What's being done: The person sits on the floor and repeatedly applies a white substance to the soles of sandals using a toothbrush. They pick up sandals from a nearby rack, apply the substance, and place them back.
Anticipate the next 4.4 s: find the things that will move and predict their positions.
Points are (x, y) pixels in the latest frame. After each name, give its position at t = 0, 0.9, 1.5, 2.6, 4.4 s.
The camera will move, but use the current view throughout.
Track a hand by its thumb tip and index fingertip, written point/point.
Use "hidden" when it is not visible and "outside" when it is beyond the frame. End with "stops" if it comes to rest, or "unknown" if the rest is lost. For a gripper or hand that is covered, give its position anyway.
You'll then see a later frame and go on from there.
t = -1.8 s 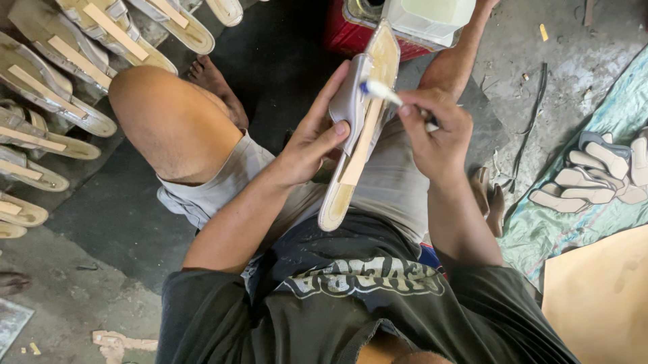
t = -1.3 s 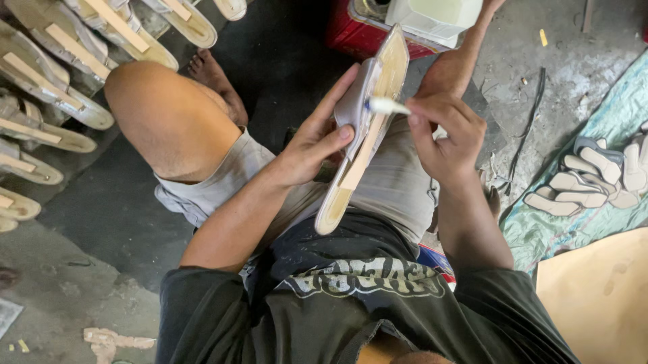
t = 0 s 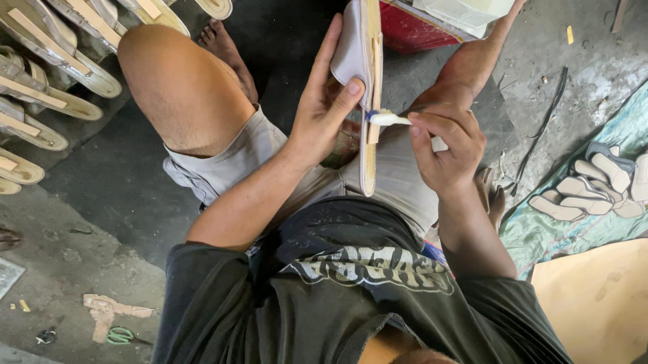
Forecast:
white and blue toothbrush: (407, 121) (407, 131) (428, 87) (379, 134) hidden
sandal with one wide lilac strap: (366, 81) (360, 76) (385, 104) (349, 83) (371, 66)
left hand: (360, 86)/(332, 27) (358, 84)/(318, 26) (367, 108)/(368, 44) (331, 72)/(323, 42) (381, 99)/(354, 51)
right hand: (414, 122)/(417, 119) (411, 131)/(414, 126) (430, 94)/(434, 87) (384, 134)/(386, 131) (529, 10)/(531, 6)

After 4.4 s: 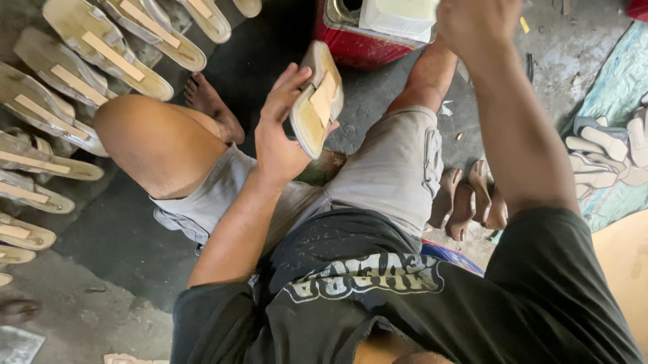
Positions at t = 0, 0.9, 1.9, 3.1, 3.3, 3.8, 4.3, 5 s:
white and blue toothbrush: hidden (369, 174) (394, 141) (400, 129) (400, 138) (397, 150) (396, 150) (367, 186)
sandal with one wide lilac strap: (318, 99) (320, 118) (367, 165) (350, 172) (344, 175) (332, 174) (334, 173) (296, 156)
left hand: (337, 124)/(297, 91) (337, 141)/(322, 142) (368, 204)/(354, 142) (336, 195)/(343, 134) (335, 192)/(342, 133) (330, 188)/(333, 134) (333, 191)/(334, 134) (296, 155)/(296, 102)
right hand: (459, 16)/(460, 12) (374, 178)/(373, 171) (396, 147)/(400, 137) (402, 132)/(410, 127) (398, 139)/(408, 134) (398, 147)/(407, 139) (395, 150)/(404, 142) (365, 187)/(370, 182)

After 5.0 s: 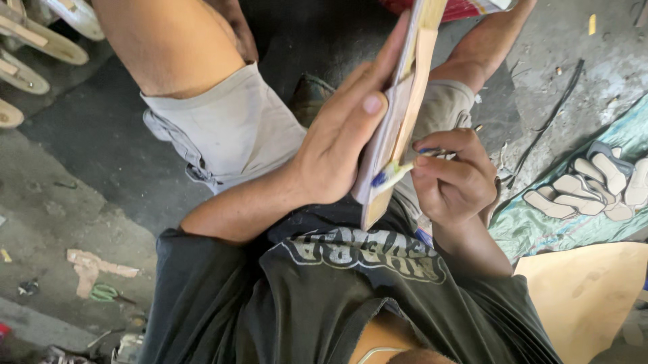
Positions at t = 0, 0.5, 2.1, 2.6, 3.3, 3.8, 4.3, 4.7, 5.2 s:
white and blue toothbrush: (417, 162) (462, 87) (504, 61) (475, 88) (386, 77) (428, 74) (487, 78) (504, 113) (548, 92)
sandal with one wide lilac strap: (403, 101) (422, 123) outside outside outside outside hidden hidden hidden
sandal with several lilac straps: hidden hidden hidden hidden hidden outside (419, 31) (486, 22) (465, 48)
left hand: (375, 100)/(389, 33) (382, 107)/(410, 65) outside unknown
right hand: (415, 162)/(423, 159) (455, 103)/(461, 102) (476, 78)/(465, 63) (451, 83)/(458, 71) (362, 93)/(373, 95) (394, 83)/(402, 87) (433, 105)/(457, 92) (465, 108)/(489, 117) (527, 80)/(528, 89)

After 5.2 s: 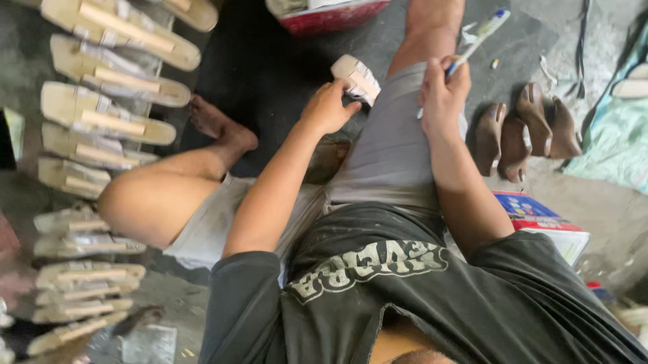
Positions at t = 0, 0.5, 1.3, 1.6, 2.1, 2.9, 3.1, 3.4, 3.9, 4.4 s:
white and blue toothbrush: (464, 59) (478, 82) (482, 74) (489, 66) (441, 62) outside outside (340, 119) (316, 157) (315, 174)
sandal with several lilac straps: (356, 81) (361, 83) (375, 83) (380, 92) (316, 185) (247, 202) (222, 189) (246, 159) (243, 159) (252, 169)
left hand: (360, 107)/(347, 86) (352, 84)/(362, 65) (360, 107)/(361, 72) (362, 110)/(363, 78) (267, 182)/(249, 116) (259, 212)/(207, 160) (264, 205)/(194, 166) (289, 186)/(239, 169) (301, 191)/(259, 188) (302, 197)/(254, 193)
right hand: (432, 64)/(442, 69) (448, 85)/(457, 91) (450, 83)/(460, 88) (452, 76)/(462, 83) (437, 76)/(436, 74) outside outside (349, 122)/(341, 111) (326, 158)/(319, 152) (323, 172)/(314, 169)

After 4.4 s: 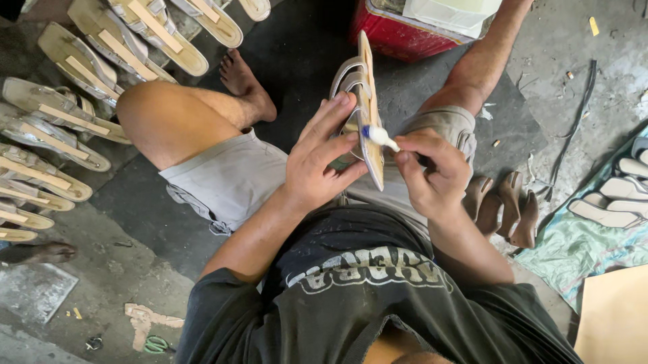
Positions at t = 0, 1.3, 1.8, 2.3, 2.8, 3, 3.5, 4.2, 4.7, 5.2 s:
white and blue toothbrush: (399, 148) (406, 155) (407, 150) (408, 131) (409, 142) (411, 141) (411, 153) (408, 117) (473, 51) (441, 86)
sandal with several lilac straps: (366, 111) (370, 144) (375, 177) (352, 184) (347, 180) (347, 180) (345, 176) (351, 190) (347, 192) (337, 160)
left hand: (372, 164)/(354, 134) (378, 194)/(352, 110) (366, 203)/(359, 111) (333, 159)/(350, 104) (321, 147)/(340, 97) (321, 146)/(341, 96) (325, 150)/(338, 96) (317, 149)/(358, 114) (316, 181)/(340, 138) (314, 139)/(333, 106)
right hand: (404, 149)/(403, 142) (407, 155)/(414, 150) (406, 147)/(413, 141) (405, 135)/(413, 129) (411, 141)/(416, 134) (412, 138)/(418, 132) (414, 148)/(417, 142) (415, 121)/(415, 116) (488, 58)/(484, 54) outside

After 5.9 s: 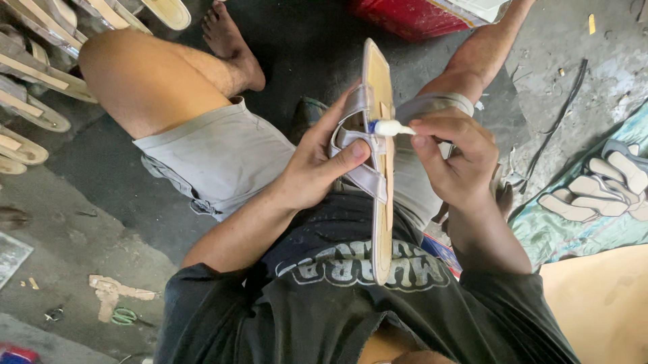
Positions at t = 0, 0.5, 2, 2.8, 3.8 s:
white and blue toothbrush: (413, 131) (419, 145) (421, 169) (424, 176) (446, 207)
sandal with several lilac straps: (377, 162) (372, 157) (359, 135) (354, 127) (362, 102)
left hand: (364, 151)/(361, 85) (360, 145)/(352, 83) (369, 207)/(333, 86) (364, 180)/(318, 64) (353, 120)/(305, 44)
right hand: (418, 133)/(423, 125) (424, 144)/(429, 139) (421, 164)/(430, 159) (426, 169)/(433, 167) (420, 157)/(443, 156)

